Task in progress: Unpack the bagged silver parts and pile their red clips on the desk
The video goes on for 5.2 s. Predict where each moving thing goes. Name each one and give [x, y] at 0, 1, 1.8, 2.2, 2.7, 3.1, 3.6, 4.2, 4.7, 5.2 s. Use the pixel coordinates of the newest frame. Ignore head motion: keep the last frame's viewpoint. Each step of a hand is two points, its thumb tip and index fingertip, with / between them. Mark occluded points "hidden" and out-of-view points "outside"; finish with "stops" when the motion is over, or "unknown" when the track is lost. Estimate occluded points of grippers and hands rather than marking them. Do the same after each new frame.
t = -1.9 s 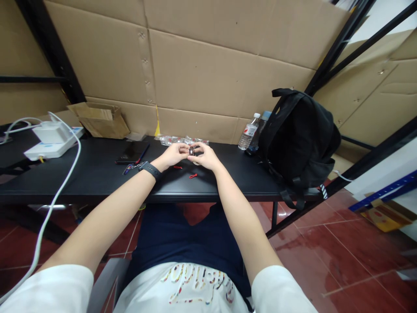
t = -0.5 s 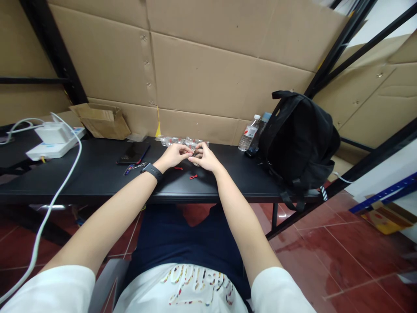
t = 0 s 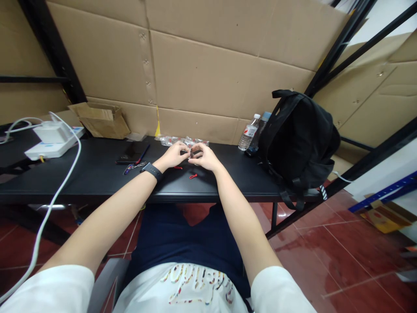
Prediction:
left hand: [190, 155]/[190, 155] [191, 154]/[191, 155] [191, 157]/[190, 158] [190, 158]/[190, 159] [190, 154]/[189, 155] [189, 155]/[190, 155] [190, 156]/[190, 157] [188, 157]/[189, 158] [190, 160]/[189, 161] [191, 164]/[189, 165]

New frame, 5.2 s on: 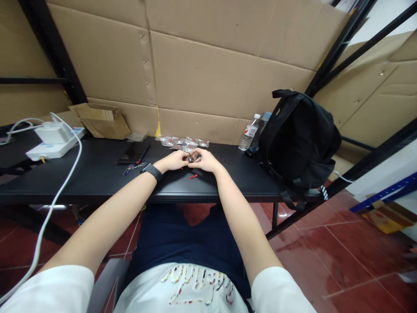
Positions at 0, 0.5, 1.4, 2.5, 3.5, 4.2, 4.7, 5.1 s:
left hand: [191, 164]/[189, 165] [190, 159]/[191, 159] [189, 162]/[188, 163] [192, 157]/[191, 156] stops
right hand: [189, 167]/[190, 156] [189, 163]/[191, 152] [188, 166]/[190, 157] [188, 159]/[192, 150] stops

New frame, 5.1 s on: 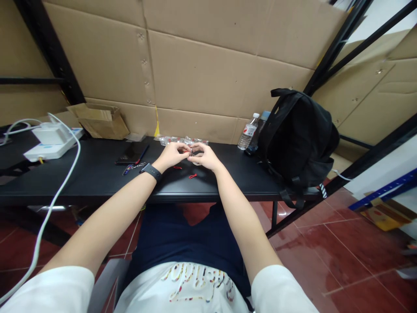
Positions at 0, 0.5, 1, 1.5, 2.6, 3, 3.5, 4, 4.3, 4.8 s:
right hand: [188, 161]/[190, 149] [188, 160]/[191, 149] [188, 160]/[191, 149] [188, 161]/[189, 149] [187, 159]/[188, 151] [190, 150]/[192, 152] [192, 154]/[192, 157] [194, 152]/[194, 156] [192, 153]/[194, 157] [192, 156]/[192, 159]

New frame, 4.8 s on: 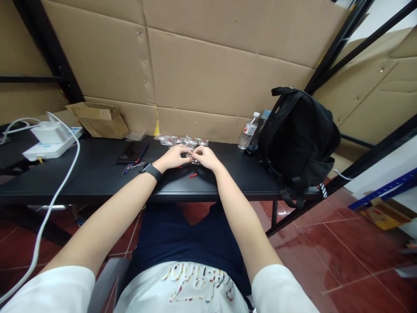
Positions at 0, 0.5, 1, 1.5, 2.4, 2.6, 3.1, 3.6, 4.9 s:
round silver part: [194, 159] [191, 166] [186, 159] [182, 158] [175, 174] [174, 174] hidden hidden [176, 171]
round silver part: hidden hidden hidden [196, 160] [210, 175] [210, 176] [209, 176] [202, 185] [203, 177]
left hand: [193, 159]/[193, 158] [192, 165]/[189, 165] [186, 156]/[184, 158] [181, 156]/[180, 160] [169, 174]/[175, 173] [164, 176]/[177, 172] [186, 182]/[196, 180] [188, 183]/[192, 184] [174, 174]/[179, 172]
right hand: [192, 155]/[192, 158] [191, 161]/[191, 164] [195, 163]/[193, 160] [197, 164]/[195, 163] [209, 178]/[207, 175] [210, 178]/[208, 173] [209, 177]/[205, 175] [200, 196]/[197, 184] [205, 182]/[202, 176]

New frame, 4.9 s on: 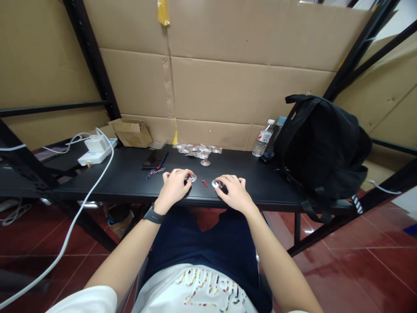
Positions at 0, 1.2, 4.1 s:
left hand: [189, 180]/[194, 178] [191, 180]/[196, 180] [158, 228]/[164, 214]

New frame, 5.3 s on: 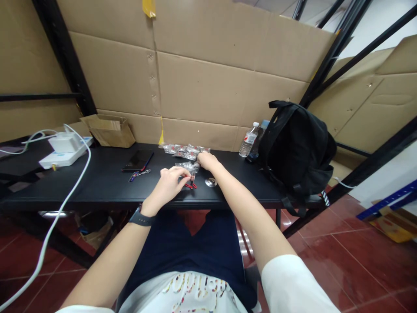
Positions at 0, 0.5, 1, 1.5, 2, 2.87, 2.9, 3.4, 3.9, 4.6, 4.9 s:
clear bag of silver parts: [188, 166] [188, 166] [188, 166] [188, 169] [191, 169] [184, 168] [184, 168] [177, 169] [182, 170] stops
small clear plastic bag: [193, 177] [198, 176] [200, 181] [210, 176] [204, 172] [197, 170] [197, 170] [204, 163] [221, 163] stops
left hand: [190, 177]/[191, 180] [193, 176]/[194, 176] [196, 181]/[197, 181] [186, 178]/[184, 164] [193, 184]/[197, 181] [187, 175]/[183, 177] [187, 175]/[183, 178] [179, 177]/[178, 174] [185, 176]/[183, 181] [188, 180]/[192, 179] [190, 181]/[195, 179]
right hand: [200, 161]/[199, 162] [205, 173]/[203, 176] [203, 179]/[200, 171] [205, 179]/[207, 170] [207, 168]/[207, 161] [196, 162]/[199, 154] [196, 162]/[199, 154] [208, 158]/[211, 152] [195, 167]/[198, 160] [194, 173]/[197, 166] [196, 177]/[197, 172]

